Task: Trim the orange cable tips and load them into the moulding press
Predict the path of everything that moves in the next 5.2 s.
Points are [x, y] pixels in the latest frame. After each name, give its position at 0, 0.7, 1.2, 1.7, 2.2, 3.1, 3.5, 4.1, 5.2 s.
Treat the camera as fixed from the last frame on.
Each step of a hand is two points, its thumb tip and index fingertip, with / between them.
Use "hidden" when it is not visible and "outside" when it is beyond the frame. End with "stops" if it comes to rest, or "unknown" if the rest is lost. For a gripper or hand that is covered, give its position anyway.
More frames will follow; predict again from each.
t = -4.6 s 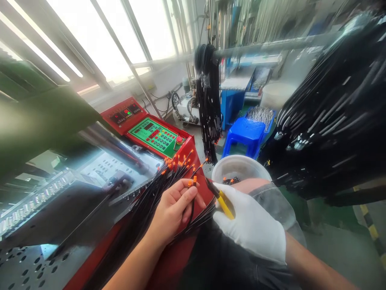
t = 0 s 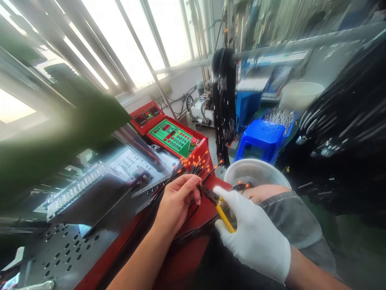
yellow-handled cutters: [219, 208] [218, 204] [218, 204] [219, 205] [220, 205] [223, 201] [264, 176] [253, 189] [273, 180]
first bunch of orange-tipped black cables: [192, 193] [193, 192] [194, 191] [195, 192] [195, 192] [198, 193] [207, 202] [217, 209] [217, 211]
left hand: [196, 179]/[202, 182] [198, 182]/[205, 179] [199, 183]/[206, 179] [199, 183]/[207, 182] [199, 183]/[207, 183] [204, 182]/[211, 186] [220, 198]/[220, 192] [224, 202]/[227, 202] [218, 188]/[218, 186]
right hand: [224, 222]/[218, 190] [223, 216]/[218, 185] [223, 216]/[219, 184] [224, 217]/[217, 186] [221, 218]/[213, 193] [219, 216]/[213, 199] [257, 180]/[255, 173] [246, 201]/[243, 195] [270, 186]/[258, 185]

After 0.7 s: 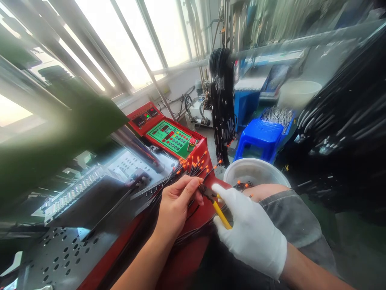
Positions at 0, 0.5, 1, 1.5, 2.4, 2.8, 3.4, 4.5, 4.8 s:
yellow-handled cutters: [217, 205] [217, 205] [218, 207] [218, 206] [222, 202] [263, 176] [251, 189] [271, 181] [271, 184]
first bunch of orange-tipped black cables: [192, 193] [192, 193] [193, 194] [193, 194] [197, 195] [206, 204] [216, 210] stops
left hand: [196, 184]/[203, 180] [197, 185]/[204, 181] [198, 185]/[205, 183] [197, 185]/[205, 184] [202, 184]/[210, 188] [219, 200]/[219, 193] [223, 203]/[226, 203] [216, 189]/[217, 187] [209, 176]/[208, 175]
right hand: [222, 217]/[216, 187] [222, 217]/[217, 185] [223, 219]/[216, 187] [220, 220]/[211, 194] [217, 217]/[211, 201] [255, 180]/[253, 173] [245, 201]/[242, 196] [268, 186]/[256, 186] [267, 191]/[257, 194]

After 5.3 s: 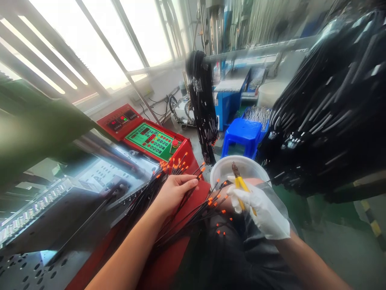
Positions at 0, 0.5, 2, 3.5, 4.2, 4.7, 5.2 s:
yellow-handled cutters: [239, 182] hidden [222, 194] [242, 179] [244, 184] [233, 189] [229, 191]
second bunch of orange-tipped black cables: [191, 184] [210, 202] [200, 184] [199, 234] hidden hidden hidden
third bunch of orange-tipped black cables: hidden hidden hidden hidden [175, 179] [182, 184] [182, 185]
left hand: [198, 181]/[201, 183] [221, 204]/[224, 202] [209, 180]/[210, 178] [207, 227]/[208, 230] [174, 187]/[173, 186] [189, 180]/[191, 183] [188, 183]/[190, 180]

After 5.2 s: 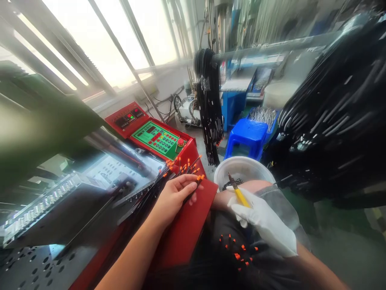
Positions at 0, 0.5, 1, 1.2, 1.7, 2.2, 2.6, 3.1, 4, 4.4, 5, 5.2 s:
yellow-handled cutters: [238, 193] [248, 187] [248, 187] [248, 187] [239, 189] [228, 197] [214, 197] [213, 196] [245, 181] [242, 182] [237, 184] [238, 184]
third bunch of orange-tipped black cables: [190, 184] [205, 214] hidden hidden hidden hidden hidden hidden hidden hidden hidden hidden
pair of orange-tipped black cables: hidden hidden [191, 179] [191, 177] [197, 190] [192, 187] [192, 187] [192, 187] [202, 207] stops
fourth bunch of orange-tipped black cables: hidden hidden hidden hidden hidden hidden hidden hidden [184, 183] [185, 177] [194, 181] [194, 181]
left hand: [196, 183]/[198, 180] [214, 214]/[218, 213] [193, 180]/[190, 184] [195, 179]/[194, 180] [199, 180]/[206, 188] [200, 183]/[205, 184] [199, 184]/[203, 181] [198, 184]/[203, 182] [186, 191]/[182, 186] [188, 186]/[188, 188] [196, 182]/[197, 190] [198, 183]/[199, 189]
right hand: [234, 207]/[226, 193] [244, 196]/[242, 199] unknown

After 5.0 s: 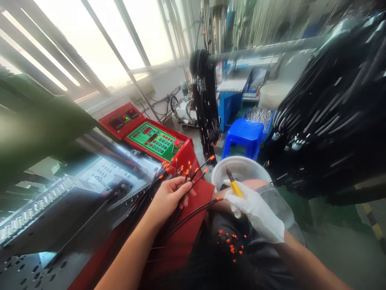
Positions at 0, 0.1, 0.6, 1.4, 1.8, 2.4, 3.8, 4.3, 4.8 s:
yellow-handled cutters: [234, 184] [234, 184] [237, 185] [261, 177] [257, 178] [252, 179] [257, 180] hidden hidden
fourth bunch of orange-tipped black cables: [191, 182] [191, 183] [192, 186] [199, 216] [200, 217] [200, 217] hidden hidden hidden
orange-tipped black cable: hidden hidden hidden [186, 184] [188, 188] [188, 185] [228, 257] hidden hidden
fifth bunch of orange-tipped black cables: hidden hidden hidden hidden hidden hidden [161, 195] [161, 195] [169, 189]
left hand: [193, 184]/[194, 192] [195, 185]/[196, 191] [194, 184]/[200, 192] [208, 218]/[212, 213] [186, 201]/[182, 203] [196, 180]/[198, 178] [240, 282]/[244, 263] [162, 203]/[158, 201] [172, 196]/[171, 195]
right hand: [228, 195]/[224, 190] [229, 196]/[224, 190] [232, 196]/[227, 186] [254, 183]/[249, 173] [250, 183]/[246, 174] [247, 185]/[243, 182] [251, 189]/[247, 179] unknown

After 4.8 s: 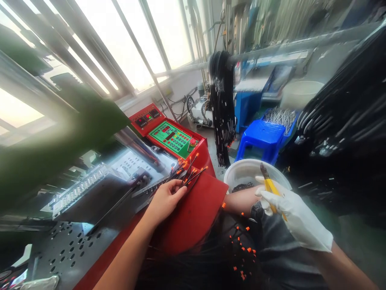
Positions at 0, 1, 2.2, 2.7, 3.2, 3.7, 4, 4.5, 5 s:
yellow-handled cutters: hidden [219, 197] [209, 198] [207, 198] [229, 183] [238, 179] [244, 177] [258, 175] [216, 180]
fifth bunch of orange-tipped black cables: [185, 182] [187, 183] [189, 182] [189, 180] [190, 182] [199, 188] [202, 193] [204, 198] [179, 185]
left hand: [187, 189]/[186, 188] [192, 180]/[195, 186] [194, 182]/[196, 186] [193, 182]/[195, 186] [194, 183]/[197, 182] [203, 191]/[206, 184] [210, 201]/[210, 186] [214, 201]/[214, 207] [179, 173]/[188, 171]

